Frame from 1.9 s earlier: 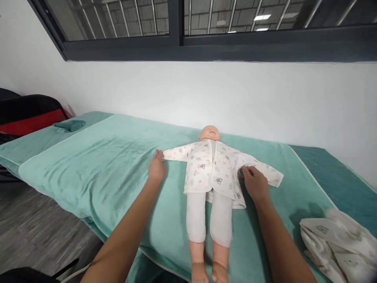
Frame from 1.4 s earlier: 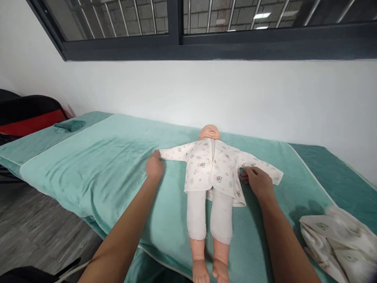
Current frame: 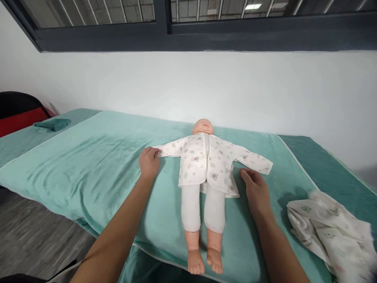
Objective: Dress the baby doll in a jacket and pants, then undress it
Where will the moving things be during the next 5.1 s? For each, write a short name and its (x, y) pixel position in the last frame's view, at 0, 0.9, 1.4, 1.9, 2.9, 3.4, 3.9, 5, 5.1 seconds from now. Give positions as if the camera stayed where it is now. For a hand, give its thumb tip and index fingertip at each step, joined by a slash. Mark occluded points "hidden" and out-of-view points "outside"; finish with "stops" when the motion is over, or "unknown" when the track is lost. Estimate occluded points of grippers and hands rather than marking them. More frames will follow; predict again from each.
baby doll: (203, 180) (210, 172) (209, 168) (213, 171) stops
white patterned baby jacket: (207, 160) (214, 155) (215, 152) (213, 153) (213, 153) (213, 153) (213, 153) (216, 154) (216, 155)
left hand: (155, 154)/(161, 152) (194, 149)/(195, 142) (190, 147)/(189, 143) (160, 154)/(160, 153) unknown
right hand: (241, 170)/(240, 170) (232, 150)/(223, 147) (240, 150)/(231, 147) (277, 175)/(281, 169) unknown

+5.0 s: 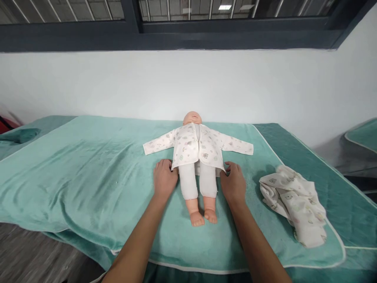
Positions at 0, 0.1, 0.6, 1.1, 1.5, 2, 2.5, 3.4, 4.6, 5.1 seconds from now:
white patterned baby pants: (295, 203) (295, 203) (295, 203) (295, 203) (295, 203) (295, 203) (295, 203) (246, 184) (195, 172) (194, 208)
left hand: (172, 167)/(173, 168) (172, 167)/(173, 167) (174, 162)/(176, 154) (169, 163)/(176, 156) (174, 165)/(175, 162) (178, 165)/(181, 160) (179, 167)/(181, 168) (216, 227)/(216, 205) (176, 147)/(179, 144) (204, 154)/(193, 160)
right hand: (225, 170)/(225, 163) (226, 171)/(226, 162) (213, 159)/(209, 145) (213, 161)/(206, 156) (211, 162)/(212, 161) (211, 161)/(211, 164) (232, 181)/(229, 181) (260, 165)/(256, 164) (193, 157)/(194, 155) (193, 123)/(214, 141)

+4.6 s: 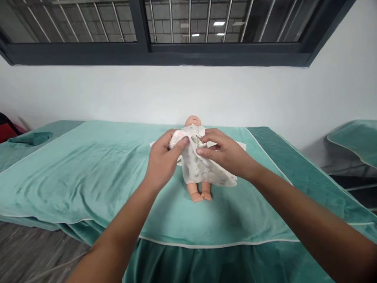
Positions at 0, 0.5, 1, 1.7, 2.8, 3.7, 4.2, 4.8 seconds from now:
white patterned baby pants: (199, 159) (202, 180) (203, 170) (192, 171) (196, 170) (201, 203) (200, 202) (196, 187)
left hand: (187, 138)/(188, 138) (207, 140)/(199, 147) (212, 143)/(204, 154) (202, 145)/(203, 141) (200, 156)/(200, 151) (208, 186)/(211, 186) (208, 187)/(210, 186) (208, 171)/(207, 170)
right hand: (198, 146)/(198, 145) (201, 121)/(213, 133) (208, 114)/(209, 130) (205, 129)/(194, 140) (212, 135)/(203, 134) (208, 190)/(201, 187) (210, 192)/(207, 183) (212, 173)/(215, 171)

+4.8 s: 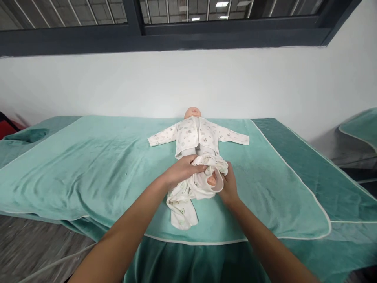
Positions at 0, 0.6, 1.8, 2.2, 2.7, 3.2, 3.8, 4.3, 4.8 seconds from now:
white patterned baby pants: (197, 185) (197, 174) (193, 178) (195, 179) (199, 180) (196, 177) (195, 175) (202, 186) (200, 196)
left hand: (209, 168)/(208, 166) (203, 155)/(203, 153) (192, 144)/(191, 152) (193, 148)/(196, 151) (199, 159)/(200, 157) (191, 147)/(196, 151) (192, 151)/(195, 151) (194, 175)/(195, 167) (187, 194)/(187, 188)
right hand: (213, 169)/(217, 167) (218, 155)/(219, 156) (196, 157)/(196, 155) (192, 161)/(192, 158) (196, 154)/(195, 151) (196, 159)/(192, 152) (195, 170)/(191, 164) (195, 173)/(199, 173) (194, 178)/(197, 177)

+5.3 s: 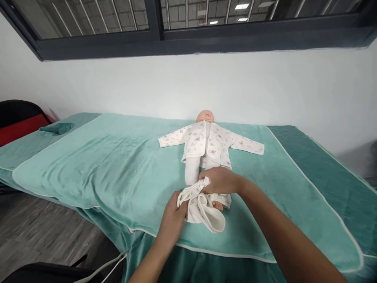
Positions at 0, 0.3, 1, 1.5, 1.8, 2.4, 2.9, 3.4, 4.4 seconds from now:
white patterned baby pants: (204, 204) (203, 199) (199, 182) (198, 177) (196, 177) (204, 179) stops
left hand: (188, 194)/(190, 200) (184, 189)/(187, 187) (186, 160)/(188, 156) (185, 156)/(183, 152) (186, 174)/(183, 184) (183, 165)/(183, 170) (188, 144)/(189, 144) (192, 143)/(188, 137) (175, 136)/(176, 144)
right hand: (201, 190)/(204, 188) (201, 188)/(207, 186) (201, 171)/(204, 176) (202, 164)/(203, 167) (203, 164)/(204, 167) (204, 161)/(209, 161) (224, 147)/(225, 156) (217, 152)/(223, 147) (237, 146)/(236, 151)

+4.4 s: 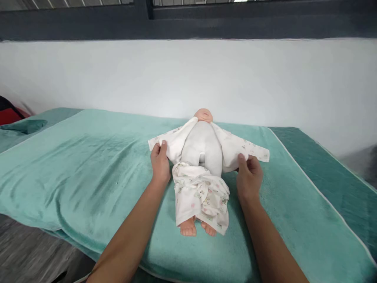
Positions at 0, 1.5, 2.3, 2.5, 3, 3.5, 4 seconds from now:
white patterned baby pants: (201, 196) (202, 195) (207, 182) (204, 183) (205, 188) (204, 186) (205, 183)
left hand: (165, 141)/(167, 150) (184, 168)/(177, 167) (184, 137)/(179, 141) (187, 136)/(181, 141) (185, 155)/(180, 158) (183, 156)/(181, 154) (186, 144)/(182, 143)
right hand: (241, 154)/(239, 160) (216, 165)/(223, 169) (226, 147)/(230, 152) (223, 147)/(224, 154) (222, 165)/(220, 161) (220, 158)/(225, 158) (225, 148)/(225, 147)

